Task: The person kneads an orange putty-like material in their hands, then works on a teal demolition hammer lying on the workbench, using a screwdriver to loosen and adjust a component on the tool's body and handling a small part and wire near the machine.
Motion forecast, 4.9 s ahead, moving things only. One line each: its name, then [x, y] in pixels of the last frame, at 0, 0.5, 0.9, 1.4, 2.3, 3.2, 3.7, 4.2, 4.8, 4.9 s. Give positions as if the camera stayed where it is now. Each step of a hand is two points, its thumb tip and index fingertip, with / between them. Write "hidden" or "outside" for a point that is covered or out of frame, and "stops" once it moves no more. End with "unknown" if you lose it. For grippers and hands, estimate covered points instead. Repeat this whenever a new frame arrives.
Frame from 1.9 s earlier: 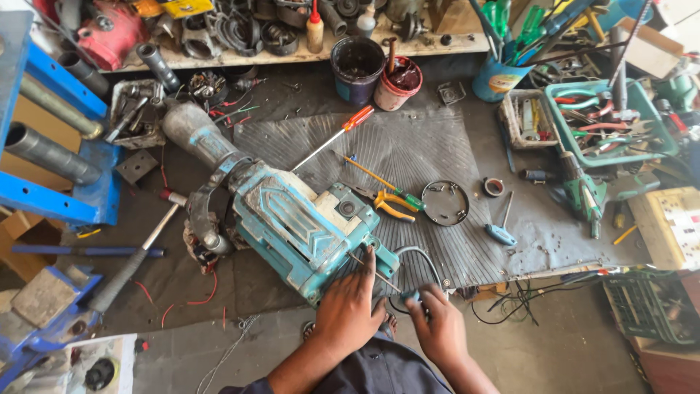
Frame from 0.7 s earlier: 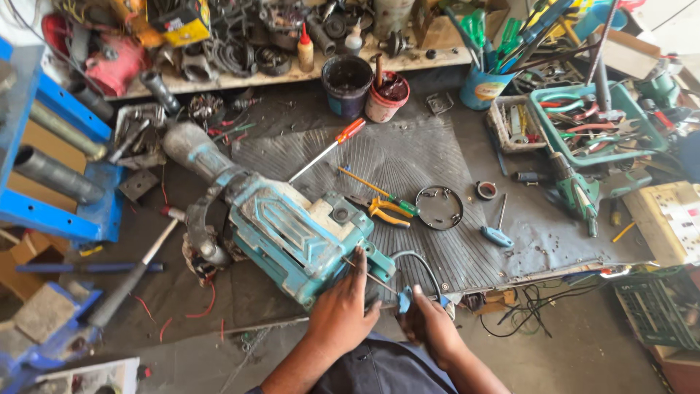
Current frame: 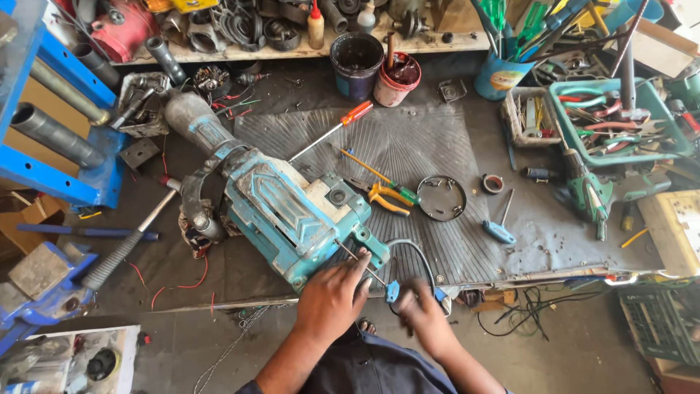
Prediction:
left hand: [366, 283]/[366, 251] [365, 283]/[361, 248] [364, 282]/[360, 245] [364, 281]/[358, 244] [365, 284]/[357, 243] stops
right hand: [394, 303]/[401, 291] [402, 282]/[395, 293] [393, 284]/[393, 290] [387, 296]/[399, 300] [385, 305]/[404, 289] [383, 314]/[402, 286] [388, 306]/[402, 290] [389, 317]/[406, 291] [386, 301]/[398, 292] [395, 285]/[385, 293]

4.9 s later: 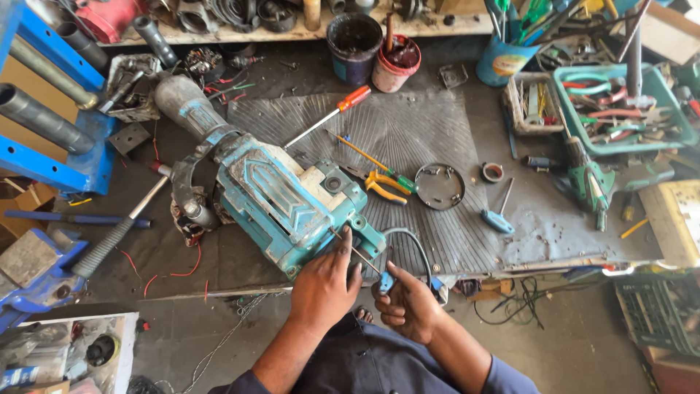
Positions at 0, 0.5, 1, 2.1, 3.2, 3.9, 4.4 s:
blue T-handle hex key: [378, 274] [376, 276] [381, 270] [375, 273] [366, 273] [361, 285] [366, 282]
left hand: [357, 268]/[344, 227] [359, 268]/[343, 226] [357, 267]/[343, 227] [354, 263]/[339, 226] [333, 276]/[335, 237] stops
right hand: [388, 272]/[378, 280] [390, 268]/[385, 278] [395, 268]/[375, 278] [380, 285]/[395, 285] [377, 270]/[373, 282] [366, 294]/[380, 289] [369, 288]/[384, 279]

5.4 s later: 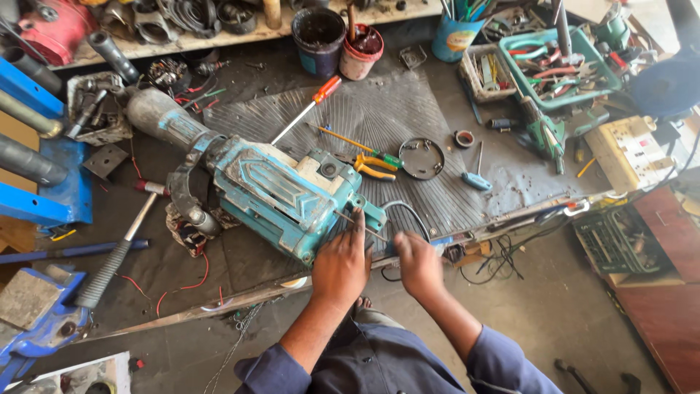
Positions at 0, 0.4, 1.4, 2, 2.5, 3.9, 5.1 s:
blue T-handle hex key: [385, 240] [386, 244] [385, 242] [375, 234] [374, 242] [461, 127] [372, 207]
left hand: [369, 249]/[356, 207] [371, 251]/[357, 209] [371, 249]/[358, 206] [362, 251]/[367, 205] [360, 245]/[368, 201] [412, 223]/[401, 183] [345, 257]/[338, 246]
right hand: [390, 247]/[395, 240] [391, 243]/[396, 241] [387, 251]/[390, 248] [387, 264]/[393, 251] [379, 269]/[387, 265] [455, 149]/[454, 144] [363, 231]/[363, 221]

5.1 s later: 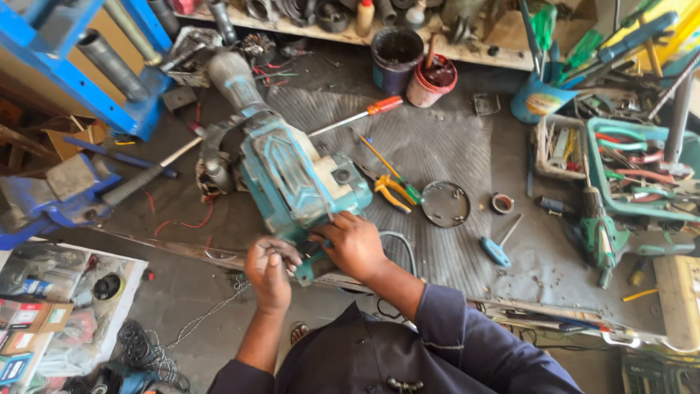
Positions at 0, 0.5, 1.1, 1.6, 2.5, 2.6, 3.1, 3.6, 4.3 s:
blue T-handle hex key: [331, 221] [311, 224] [315, 230] [304, 284] [315, 283] [315, 279] [322, 287] stops
left hand: [274, 253]/[280, 242] [276, 253]/[274, 244] [281, 259]/[278, 253] [285, 277]/[291, 245] [294, 278]/[292, 232] [297, 281]/[287, 232] stops
right hand: [311, 240]/[315, 231] [289, 242]/[289, 230] [287, 243]/[300, 247] [299, 303]/[309, 293] [323, 272]/[317, 282] [316, 276]/[324, 279] [327, 288]/[333, 291] [331, 297]/[342, 291] [338, 284]/[324, 303]

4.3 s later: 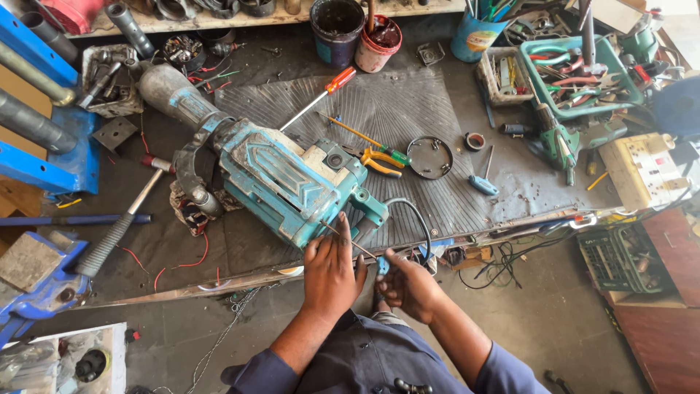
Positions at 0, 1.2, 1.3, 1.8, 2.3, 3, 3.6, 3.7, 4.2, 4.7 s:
right hand: [391, 246]/[381, 269] [392, 255]/[386, 268] [391, 249]/[381, 272] [388, 261]/[379, 278] [385, 267]/[387, 270] [392, 259]/[386, 260] [381, 283]/[391, 262] [387, 258]/[384, 266] [388, 254]/[383, 267] [400, 251]/[387, 269]

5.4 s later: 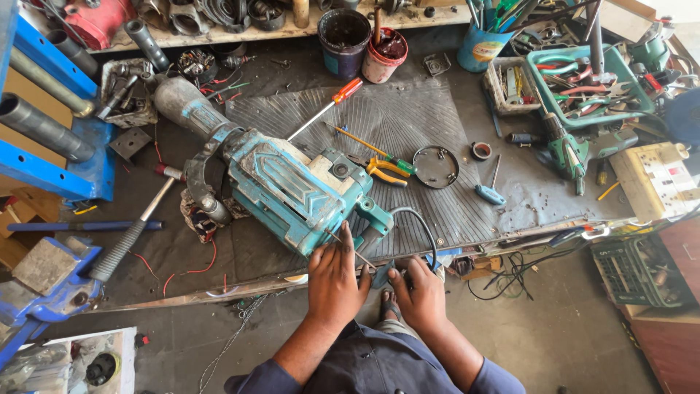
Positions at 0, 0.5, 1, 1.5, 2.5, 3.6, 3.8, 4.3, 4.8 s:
blue T-handle hex key: [374, 268] [377, 264] [376, 265] [373, 270] [389, 261] [374, 271] stops
left hand: [365, 268]/[342, 223] [363, 266]/[346, 224] [365, 279]/[346, 228] [362, 290]/[345, 235] [376, 266]/[355, 220] [357, 305]/[350, 251] [354, 305]/[347, 252] [355, 305]/[344, 248] [360, 301]/[346, 244]
right hand: [386, 273]/[398, 260] [385, 281]/[391, 270] [384, 279]/[398, 276] [378, 288]/[393, 274] [394, 278]/[405, 260] [395, 268]/[381, 291] [376, 299]/[386, 285] [373, 290]/[386, 282] [373, 297]/[392, 272]

